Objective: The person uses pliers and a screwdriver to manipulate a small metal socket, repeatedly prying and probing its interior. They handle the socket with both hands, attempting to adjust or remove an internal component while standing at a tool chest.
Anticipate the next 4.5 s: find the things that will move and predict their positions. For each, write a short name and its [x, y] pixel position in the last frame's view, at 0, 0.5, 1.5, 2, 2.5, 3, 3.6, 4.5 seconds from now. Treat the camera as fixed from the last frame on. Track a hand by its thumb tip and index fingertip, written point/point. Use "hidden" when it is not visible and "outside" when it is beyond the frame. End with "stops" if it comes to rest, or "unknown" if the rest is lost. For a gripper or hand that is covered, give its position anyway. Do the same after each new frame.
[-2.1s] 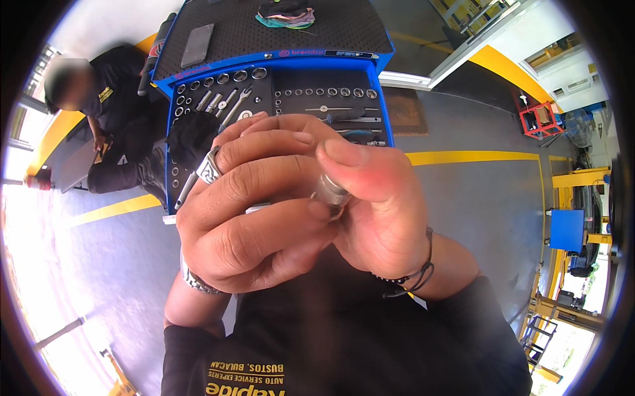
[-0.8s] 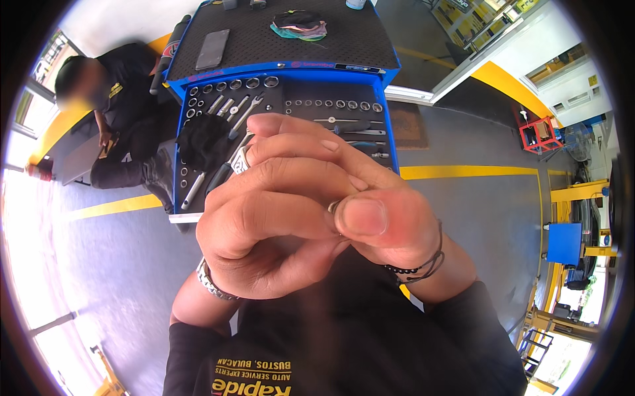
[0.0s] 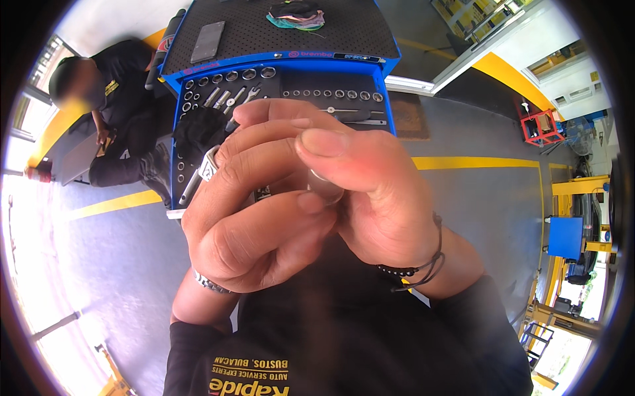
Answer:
small metal socket: [323, 186] [318, 164] [425, 174] [411, 156] [388, 153] [365, 162] [368, 160] [351, 165]
gray and blue screwdriver: [349, 116] [349, 116] [349, 116] [354, 112] [406, 55] [226, 110] [155, 189] [119, 212]
left hand: [334, 221]/[314, 199] [322, 231]/[273, 154] [204, 138]/[200, 139] [329, 118]/[329, 114] [288, 70]/[298, 21] [160, 101]/[263, 36] [120, 250]/[268, 64] [78, 287]/[173, 78]
right hand: [318, 136]/[242, 150] [342, 106]/[270, 106] [444, 155]/[414, 124] [429, 132]/[394, 108] [403, 118]/[347, 113] [363, 120]/[317, 147] [359, 119]/[315, 149] [332, 123]/[300, 167]

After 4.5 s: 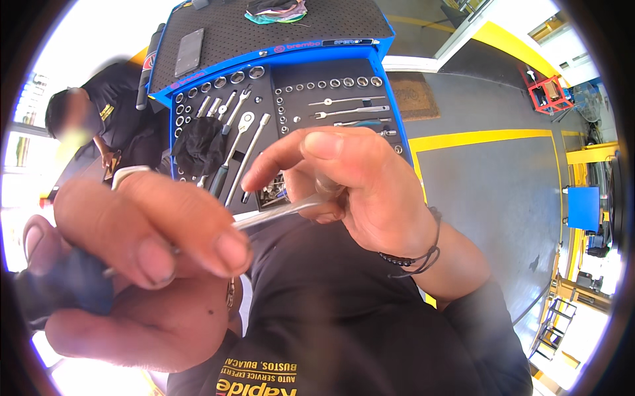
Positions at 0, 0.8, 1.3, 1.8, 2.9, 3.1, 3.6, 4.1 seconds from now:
small metal socket: [328, 185] hidden hidden hidden [310, 176] [303, 184] [317, 185] [304, 167]
gray and blue screwdriver: [99, 277] [246, 302] [247, 293] [144, 370] [289, 287] [306, 281] [274, 287] [198, 175]
right hand: [295, 139]/[270, 195] [271, 206]/[277, 235] [266, 191]/[280, 223] [261, 194]/[288, 227] [282, 135]/[289, 171] [291, 149]/[269, 165] [302, 148]/[276, 151] [269, 118]/[246, 121]

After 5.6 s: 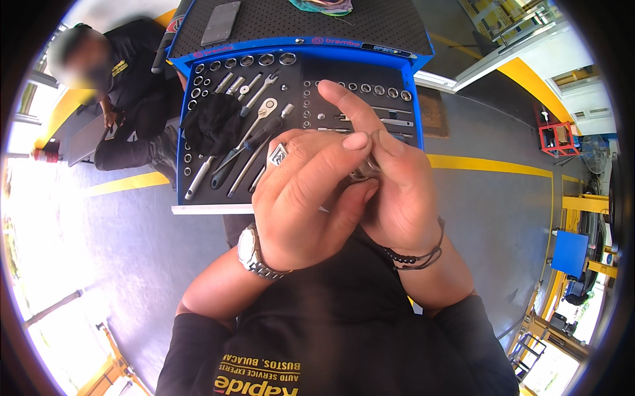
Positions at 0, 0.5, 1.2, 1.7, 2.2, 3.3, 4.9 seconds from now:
small metal socket: [365, 166] [366, 155] [341, 144] [345, 176] [351, 189] [161, 180] [278, 193]
blue-handled long-nose pliers: [389, 142] [389, 142] [389, 142] [389, 142] [389, 142] [330, 139] [409, 147]
left hand: [357, 185]/[359, 134] [358, 169]/[367, 119] [352, 167]/[334, 113] [348, 178]/[336, 138] [374, 190]/[367, 163] [196, 179]/[152, 161] [301, 210]/[268, 164]
right hand: [377, 137]/[324, 95] [388, 120]/[346, 82] [355, 194]/[334, 135] [325, 229]/[320, 191] [324, 216]/[318, 175] [316, 143]/[320, 133] [408, 159]/[420, 149]

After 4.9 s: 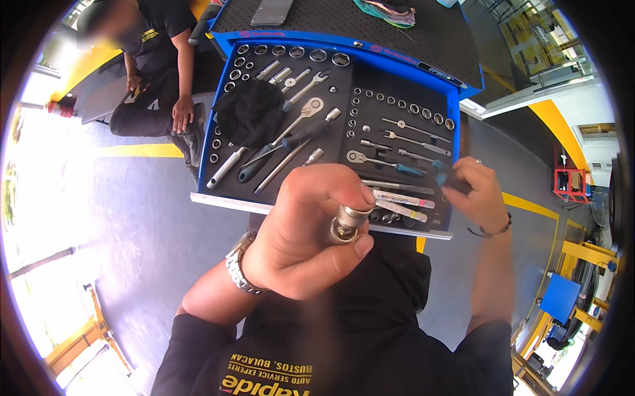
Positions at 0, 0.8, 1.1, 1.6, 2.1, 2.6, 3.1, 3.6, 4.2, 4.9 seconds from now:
small metal socket: [347, 224] [396, 305] [397, 323] [358, 330] [335, 332] [334, 333] [331, 334] [334, 335] stops
blue-handled long-nose pliers: [446, 178] [481, 243] [485, 256] [442, 297] [408, 314] [404, 317] [398, 323] [399, 319] [405, 310] [412, 311]
left hand: [360, 240]/[353, 197] [401, 318]/[425, 304] [399, 347]/[421, 322] [364, 350]/[377, 328] [338, 349]/[350, 332] [335, 348]/[346, 333] [332, 343]/[340, 334] [338, 345]/[347, 332] [337, 350]/[344, 337] [339, 352]/[345, 340]
right hand: [447, 193]/[460, 186] [488, 253]/[508, 247] [482, 266]/[506, 261] [447, 311]/[471, 298] [423, 328]/[435, 318] [420, 329]/[431, 322] [417, 331]/[430, 330] [415, 330]/[427, 324] [418, 320]/[432, 316] [426, 320]/[440, 315]

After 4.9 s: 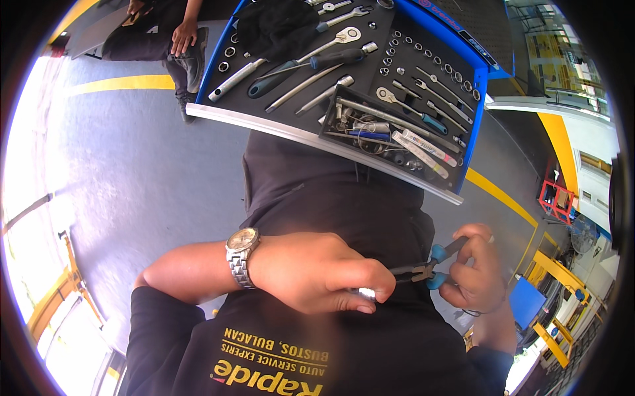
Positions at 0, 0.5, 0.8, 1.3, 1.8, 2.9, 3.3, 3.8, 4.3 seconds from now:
small metal socket: [364, 293] [364, 291] [366, 286] [388, 284] [403, 303] [432, 303] [425, 299] [428, 303] [434, 306]
blue-handled long-nose pliers: [430, 270] [427, 269] [435, 263] [465, 250] [479, 262] [495, 255] [497, 262] [495, 257] [490, 257]
left hand: [365, 311]/[378, 296] [361, 313]/[377, 295] [368, 315]/[386, 291] [398, 325]/[413, 296] [407, 354]/[415, 319] [404, 362]/[457, 317] [404, 359]/[451, 311] [414, 358]/[457, 318] [414, 361]/[461, 321]
right hand: [443, 282]/[461, 277] [437, 280]/[455, 275] [443, 276]/[461, 271] [463, 261]/[482, 257] [474, 270]/[499, 264] [488, 264]/[511, 257] [496, 277]/[521, 268] [493, 273]/[517, 265] [486, 269]/[505, 262]

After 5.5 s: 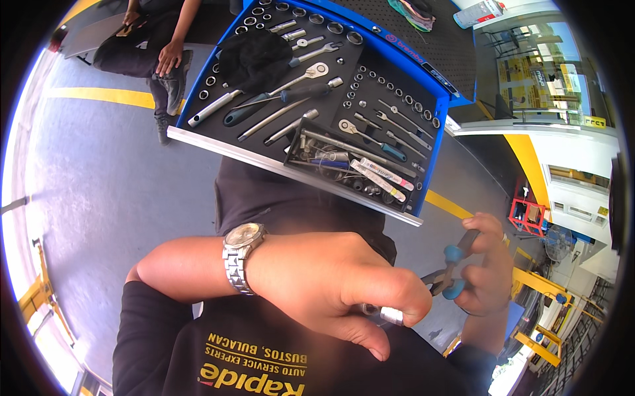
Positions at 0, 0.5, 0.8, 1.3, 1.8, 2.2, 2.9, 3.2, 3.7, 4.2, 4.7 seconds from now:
small metal socket: [383, 314] [362, 288] [340, 204] [387, 201] [409, 224] [427, 235] [450, 240] [443, 229] [436, 235] [437, 229] [317, 163]
blue-handled long-nose pliers: [447, 274] [445, 211] [401, 143] [394, 136] stops
left hand: [376, 357]/[402, 322] [369, 332]/[382, 294] [357, 226]/[361, 202] [397, 213]/[417, 178] [423, 233]/[443, 216] [428, 234]/[460, 219] [408, 254]/[468, 232] [417, 237]/[469, 214] [424, 245]/[451, 230] [425, 244]/[471, 228] [328, 175]/[337, 148]
right hand: [447, 290]/[470, 278] [446, 233]/[458, 230] [408, 163]/[416, 163] [394, 246]/[404, 215] [385, 257]/[401, 228] [416, 270]/[471, 228] [444, 255]/[495, 224] [444, 240]/[497, 204] [433, 243]/[504, 184] [430, 257]/[501, 155] [453, 172]/[458, 152]

